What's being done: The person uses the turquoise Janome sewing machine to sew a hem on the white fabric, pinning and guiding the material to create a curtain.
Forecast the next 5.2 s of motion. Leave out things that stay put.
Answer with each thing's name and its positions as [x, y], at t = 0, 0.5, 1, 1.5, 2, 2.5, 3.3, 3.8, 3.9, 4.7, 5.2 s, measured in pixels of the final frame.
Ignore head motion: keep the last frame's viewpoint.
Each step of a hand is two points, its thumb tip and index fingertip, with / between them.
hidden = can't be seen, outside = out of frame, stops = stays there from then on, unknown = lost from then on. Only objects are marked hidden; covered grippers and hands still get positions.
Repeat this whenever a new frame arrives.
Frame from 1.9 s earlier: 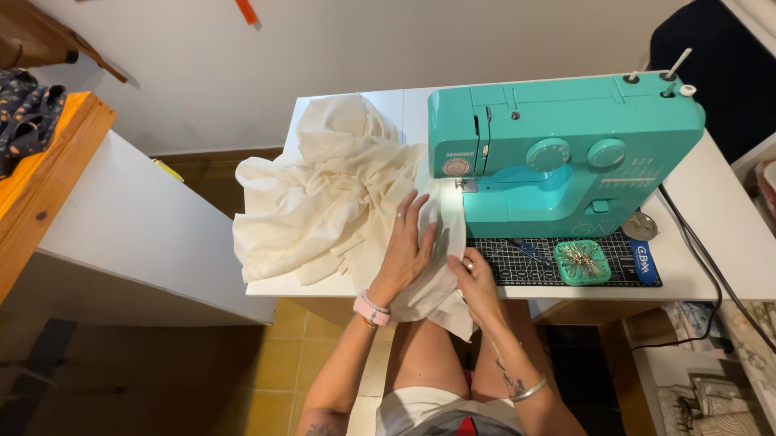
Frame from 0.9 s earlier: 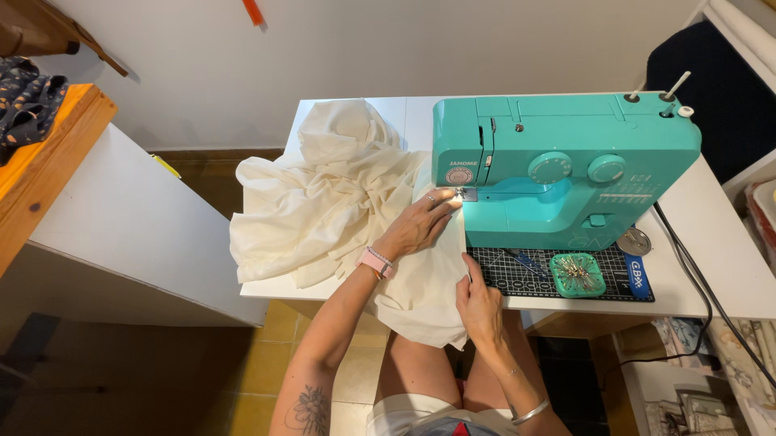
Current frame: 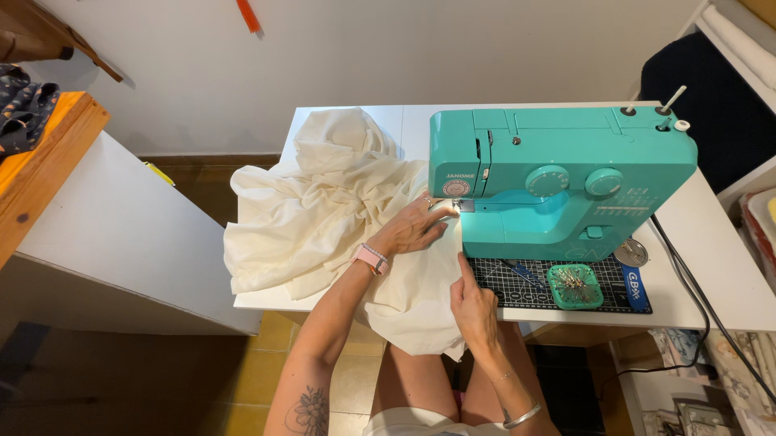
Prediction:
left hand: [446, 225]/[454, 217] [443, 221]/[454, 214] [453, 231]/[460, 219] [446, 223]/[453, 214] [439, 221]/[451, 215] [438, 225]/[451, 219] [430, 218]/[450, 214] [438, 228]/[456, 219] [440, 229]/[455, 223] [437, 225]/[448, 221] [436, 222]/[449, 218]
right hand: [462, 283]/[459, 255] [457, 279]/[456, 250] [454, 275]/[453, 249] [454, 273]/[455, 247] [454, 269]/[455, 242] [456, 268]/[456, 251] [455, 267]/[452, 243] [455, 268]/[456, 243] [457, 266]/[457, 245] [451, 259]/[452, 238] [680, 198]/[647, 196]

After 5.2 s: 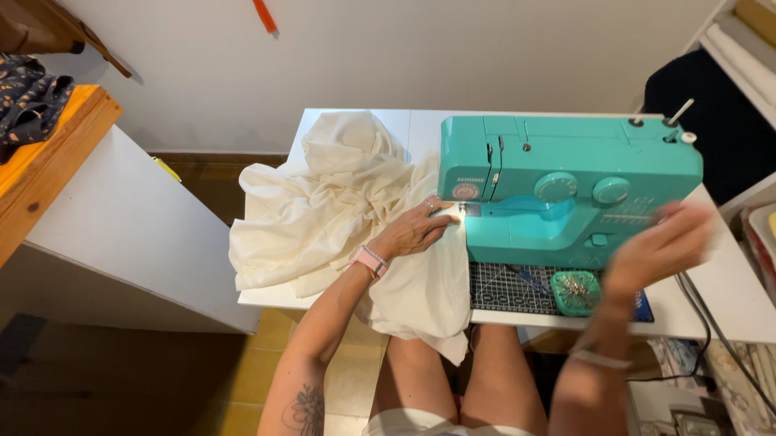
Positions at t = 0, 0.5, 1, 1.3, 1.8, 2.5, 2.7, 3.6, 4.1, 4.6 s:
right hand: [689, 210]/[656, 206] [695, 167]/[701, 146] [491, 198]/[483, 196] [491, 202]/[490, 205] [468, 221]/[461, 212] [471, 224]/[460, 217] [476, 223]/[461, 221] [461, 234]/[470, 218] [466, 264]/[465, 250] [464, 268]/[462, 245]

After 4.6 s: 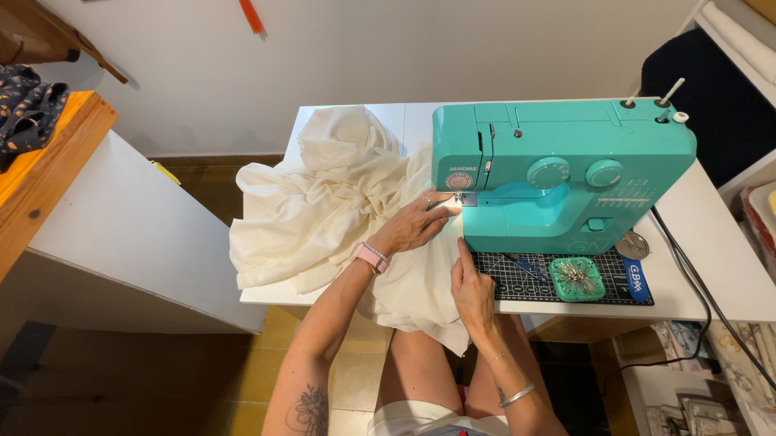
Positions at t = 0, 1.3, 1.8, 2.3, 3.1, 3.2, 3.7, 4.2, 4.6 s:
left hand: [447, 219]/[456, 215] [433, 213]/[454, 206] [432, 208]/[452, 204] [433, 206]/[452, 202] [447, 215]/[460, 204] [448, 213]/[461, 203] [443, 214]/[458, 208] [446, 217]/[459, 209] [456, 214]/[465, 206]
right hand: [461, 262]/[458, 239] [454, 253]/[453, 231] [715, 165]/[697, 160] [677, 151]/[687, 128] [495, 187]/[493, 174] [498, 187]/[499, 174] [469, 207]/[467, 211] [482, 198]/[484, 206] [461, 249]/[464, 238]

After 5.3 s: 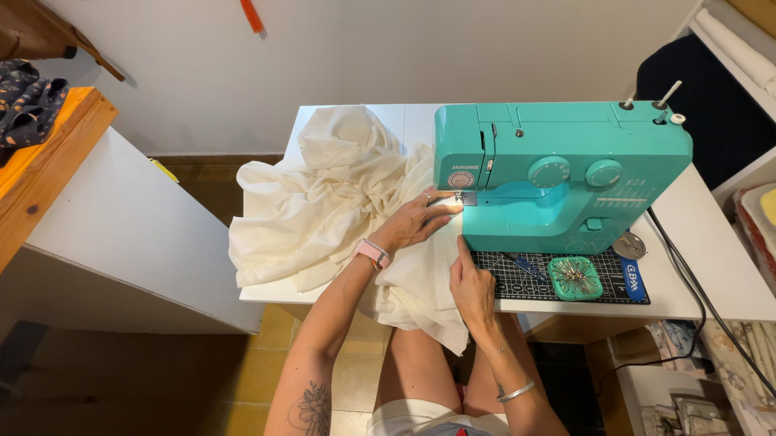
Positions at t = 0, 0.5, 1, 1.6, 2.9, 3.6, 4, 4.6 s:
left hand: [452, 217]/[462, 209] [445, 215]/[456, 207] [447, 213]/[451, 203] [446, 204]/[445, 193] [445, 216]/[456, 210] [445, 218]/[456, 209] [441, 197]/[446, 176] [451, 176]/[442, 171]

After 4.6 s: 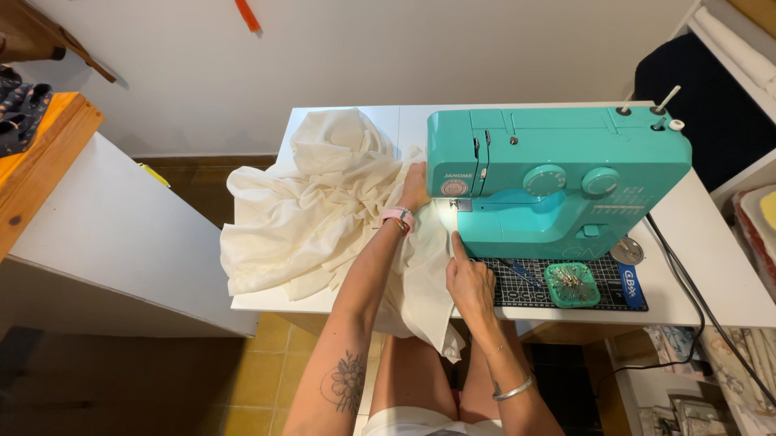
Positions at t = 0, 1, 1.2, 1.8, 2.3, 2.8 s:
left hand: [446, 180]/[437, 174] [442, 229]/[454, 215] [440, 228]/[451, 214] [443, 223]/[452, 211] [439, 221]/[447, 215] [437, 218]/[450, 211]

